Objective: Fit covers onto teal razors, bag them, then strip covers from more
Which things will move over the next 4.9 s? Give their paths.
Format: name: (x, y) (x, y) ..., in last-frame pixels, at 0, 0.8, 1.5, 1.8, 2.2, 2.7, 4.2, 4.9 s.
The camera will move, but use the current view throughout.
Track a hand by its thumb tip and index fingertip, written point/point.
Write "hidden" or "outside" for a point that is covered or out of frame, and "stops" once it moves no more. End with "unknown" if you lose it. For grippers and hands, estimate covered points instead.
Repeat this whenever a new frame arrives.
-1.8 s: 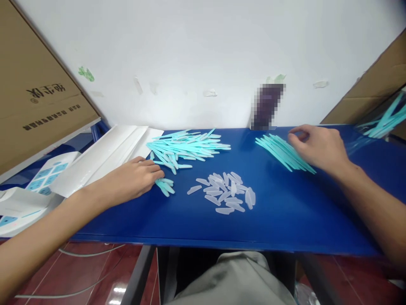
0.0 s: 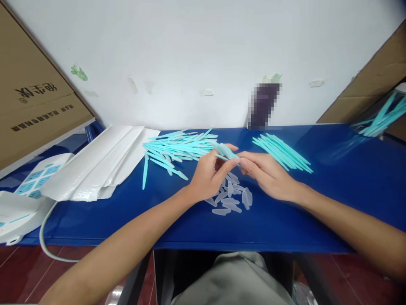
bunch of teal razors: (226, 152) (234, 154) (234, 159) (227, 159) (230, 162) (228, 165) (240, 148) (231, 165)
left hand: (240, 161)/(238, 153) (219, 152)/(213, 168) (234, 153)/(214, 175) (219, 141)/(208, 162) (223, 147)/(213, 165) (232, 148)/(212, 169) (229, 180)/(216, 181) (231, 167)/(229, 158)
right hand: (240, 162)/(242, 174) (248, 156)/(245, 164) (240, 166)/(232, 157) (236, 167)/(232, 155) (236, 168)/(233, 157) (232, 171)/(235, 168) (253, 152)/(253, 152) (243, 167)/(238, 164)

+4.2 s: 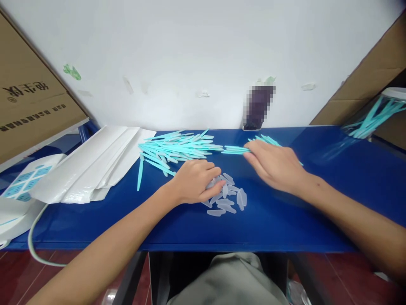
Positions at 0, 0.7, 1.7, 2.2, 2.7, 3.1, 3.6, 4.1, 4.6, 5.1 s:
bunch of teal razors: (235, 150) (227, 166) (233, 163) (275, 131) (273, 142) hidden hidden hidden hidden hidden
teal razor: (140, 173) (140, 173) (140, 173) (140, 173) (140, 173) (140, 173) (142, 176) (129, 173) (208, 151) (240, 154)
clear razor covers: (219, 180) hidden (220, 164) (211, 164) hidden hidden hidden hidden hidden hidden
left hand: (224, 182)/(211, 182) (226, 169)/(224, 159) (224, 164)/(226, 162) (205, 164)/(208, 164) (201, 162)/(191, 172) (143, 139)/(134, 152) (149, 163)/(139, 170) (137, 154)/(130, 163) (209, 144)/(200, 154) (241, 148)/(238, 157)
right hand: (248, 153)/(248, 154) (238, 169)/(233, 166) (242, 162)/(237, 162) (282, 134)/(283, 140) (275, 141)/(275, 142) (269, 146)/(275, 140) (258, 156)/(259, 154) (250, 155)/(251, 157) (240, 170)/(232, 149) (240, 169)/(232, 161)

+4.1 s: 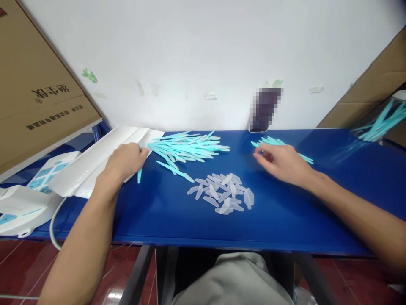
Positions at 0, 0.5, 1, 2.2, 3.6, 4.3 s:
teal razor: (140, 170) (217, 150) (249, 153) (251, 152) (284, 130) (261, 148)
bunch of teal razors: (176, 171) (176, 171) (176, 171) (169, 167) (244, 149) (244, 160)
left hand: (147, 152)/(140, 160) (218, 143)/(209, 152) (249, 147)/(245, 156) (195, 181)/(207, 175) (257, 140)/(238, 155) (252, 158)/(240, 166)
right hand: (256, 155)/(257, 157) (247, 169)/(239, 149) (247, 167)/(240, 160) (242, 160)/(240, 161) (272, 143)/(258, 142) (258, 158)/(257, 165)

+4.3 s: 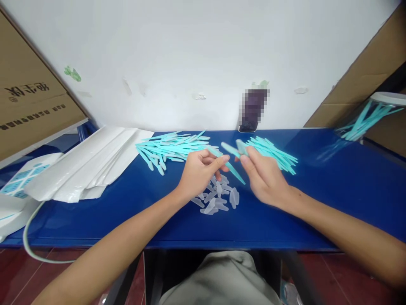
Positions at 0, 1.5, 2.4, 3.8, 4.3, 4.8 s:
bunch of teal razors: (230, 161) (228, 173) (223, 167) (221, 162) (225, 158) (264, 141)
left hand: (234, 159)/(224, 166) (238, 180)/(219, 182) (228, 164)/(213, 176) (226, 173)/(213, 178) (219, 160)/(209, 176) (211, 170)/(207, 174)
right hand: (241, 159)/(241, 165) (234, 176)/(240, 180) (235, 170)/(232, 174) (232, 165)/(231, 165) (235, 160)/(233, 157) (270, 141)/(272, 144)

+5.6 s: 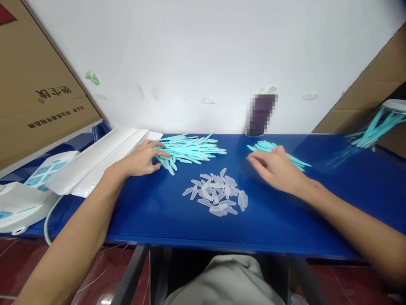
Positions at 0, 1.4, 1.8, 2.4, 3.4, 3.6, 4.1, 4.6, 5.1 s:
bunch of teal razors: (167, 163) hidden (229, 154) (229, 163) (236, 157) (236, 157) (238, 157) (232, 161) (233, 169)
right hand: (251, 159)/(248, 163) (230, 202)/(225, 165) (246, 171)/(234, 160) (241, 173)/(229, 163) (244, 162)/(231, 157) (245, 162)/(234, 157) (247, 157)/(237, 156) (241, 167)/(236, 171) (238, 174)/(236, 177)

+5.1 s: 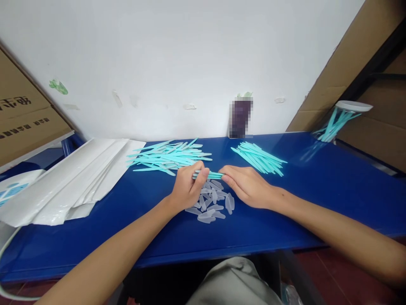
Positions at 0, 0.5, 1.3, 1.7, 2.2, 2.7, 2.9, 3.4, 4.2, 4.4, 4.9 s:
bunch of teal razors: (214, 175) (218, 164) (253, 149) hidden hidden hidden hidden hidden hidden hidden hidden
bunch of teal razors: hidden hidden hidden hidden (171, 164) (173, 159) (176, 139) (171, 164) (206, 185) (199, 184) (210, 171)
left hand: (209, 168)/(199, 182) (182, 154)/(180, 173) (206, 179)/(193, 181) (163, 165)/(168, 161) (168, 170)/(167, 166) (172, 155)/(173, 158) (167, 148)/(169, 148) (158, 128)/(167, 158) (206, 140)/(213, 149) (191, 143)/(195, 145) (196, 140)/(207, 139)
right hand: (222, 178)/(222, 181) (231, 164)/(236, 174) (259, 148)/(263, 155) (261, 148)/(262, 149) (239, 155)/(240, 162) (229, 169)/(227, 173) (228, 171)/(226, 175) (230, 177)/(219, 166) (251, 164)/(242, 174) (236, 172)/(238, 186) (216, 170)/(219, 185)

